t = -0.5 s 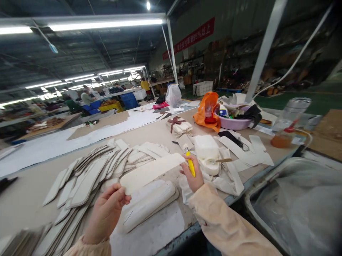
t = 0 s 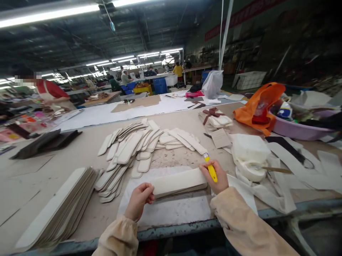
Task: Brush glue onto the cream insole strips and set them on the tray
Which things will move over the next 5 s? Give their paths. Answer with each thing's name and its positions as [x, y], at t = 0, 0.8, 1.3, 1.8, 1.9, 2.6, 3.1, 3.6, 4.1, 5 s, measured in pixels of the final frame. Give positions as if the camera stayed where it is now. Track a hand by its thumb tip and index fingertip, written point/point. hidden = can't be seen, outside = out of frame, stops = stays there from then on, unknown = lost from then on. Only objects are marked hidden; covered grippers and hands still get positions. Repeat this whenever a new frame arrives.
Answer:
yellow-handled glue brush: [211, 169] [211, 170] [212, 171] [219, 171] [217, 173] [212, 171] [203, 168] [201, 168] [199, 169] [197, 171]
cream insole strip: [178, 182] [190, 200] [191, 201] [198, 198] [197, 201] [186, 207] [176, 182] [176, 182] [175, 183] [174, 185]
left hand: [155, 187]/[152, 192] [151, 193]/[154, 194] [150, 190]/[152, 194] outside outside [145, 226]/[151, 211] [155, 189]/[153, 184] stops
right hand: [201, 168]/[207, 166] [201, 171]/[209, 169] [203, 172]/[210, 170] [206, 174]/[213, 169] [205, 175]/[213, 170] [202, 174]/[210, 170] [194, 167]/[201, 165] [193, 167]/[197, 166] [193, 169]/[196, 168] [194, 172]/[193, 172]

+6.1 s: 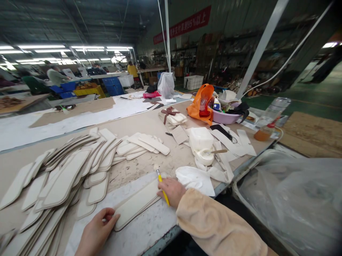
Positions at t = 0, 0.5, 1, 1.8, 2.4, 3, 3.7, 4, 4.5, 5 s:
yellow-handled glue brush: [162, 186] [169, 175] [169, 171] [179, 162] [183, 161] [182, 162] [182, 162] [182, 162] [180, 167] [175, 169]
cream insole strip: [138, 202] [141, 201] [143, 202] [167, 209] [175, 207] [174, 206] [174, 206] [174, 209] [170, 215] [157, 213]
beige insole backing strip: [141, 210] [143, 208] [147, 207] [180, 214] [186, 212] [183, 210] [183, 211] [182, 213] [178, 221] [162, 218]
left hand: [119, 213]/[114, 215] [118, 213]/[115, 210] [142, 198]/[141, 191] [165, 206]/[165, 206] [176, 230]/[180, 222] [177, 238]/[179, 229] [174, 240]/[179, 235] [177, 245]/[180, 237] [171, 252]/[176, 246] [151, 244]/[153, 240]
right hand: [158, 193]/[159, 190] [165, 180]/[165, 175] [160, 176]/[165, 171] [169, 170]/[175, 164] [173, 164]/[179, 161] [173, 165]/[178, 162] [172, 166]/[178, 163] [172, 165]/[178, 163] [170, 170]/[175, 167] [168, 173]/[172, 170]

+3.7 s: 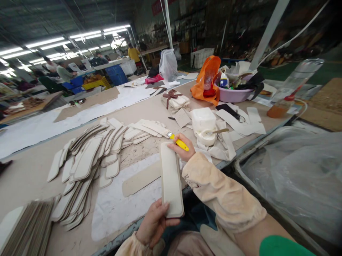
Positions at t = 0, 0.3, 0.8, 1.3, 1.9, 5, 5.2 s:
yellow-handled glue brush: [179, 142] [179, 143] [177, 147] [173, 149] [168, 157] hidden [172, 155]
cream insole strip: [172, 179] [171, 181] [168, 186] [158, 185] [147, 181] hidden hidden
beige insole backing strip: [174, 180] [173, 182] [170, 187] [160, 186] [147, 184] hidden hidden
left hand: [171, 204]/[177, 201] [174, 208]/[178, 203] [170, 212]/[175, 209] [154, 206]/[156, 204] [163, 186]/[154, 172] outside [111, 221]/[108, 210]
right hand: [169, 146]/[175, 144] [169, 146]/[175, 143] [167, 150]/[173, 147] [167, 153]/[170, 150] [165, 160]/[165, 158] unknown

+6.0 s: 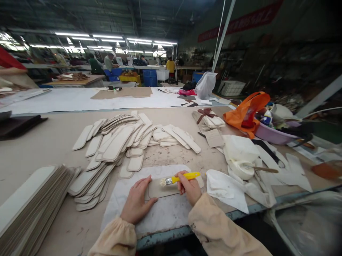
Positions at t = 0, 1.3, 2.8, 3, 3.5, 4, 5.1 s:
yellow-handled glue brush: [181, 178] [212, 175] [185, 183] [172, 188] [206, 180] [191, 196] [172, 179]
right hand: [180, 173]/[177, 178] [205, 172]/[205, 174] [181, 178]/[180, 184] [171, 183]/[170, 189] [203, 176]/[202, 181] [188, 191]/[187, 193] [169, 176]/[168, 183]

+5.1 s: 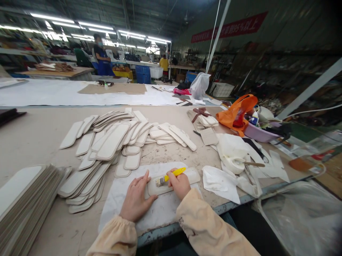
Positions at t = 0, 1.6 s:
yellow-handled glue brush: [171, 176] [206, 174]
right hand: [168, 172]/[167, 180] [202, 171]/[199, 175]

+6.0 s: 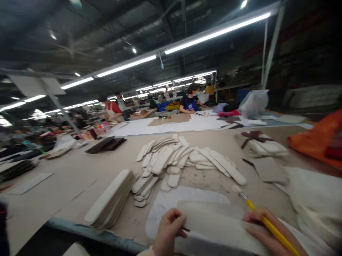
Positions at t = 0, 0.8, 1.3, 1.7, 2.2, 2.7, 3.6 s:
yellow-handled glue brush: [265, 220] [246, 206] [243, 206] [240, 207] [226, 221] [243, 213] [242, 217]
beige insole backing strip: [206, 208] [206, 208] [206, 208] [206, 208] [206, 208] [206, 208] [215, 227]
cream insole strip: [222, 229] [210, 211] [209, 212] [206, 211] [205, 211] [207, 211] [209, 217]
left hand: [186, 216]/[183, 221] [186, 209]/[182, 213] stops
right hand: [249, 224]/[254, 221] [235, 202]/[239, 201] [234, 204]/[236, 202] [234, 206]/[233, 203] [219, 222]/[220, 220] [239, 214]/[238, 211] [239, 224]/[236, 216]

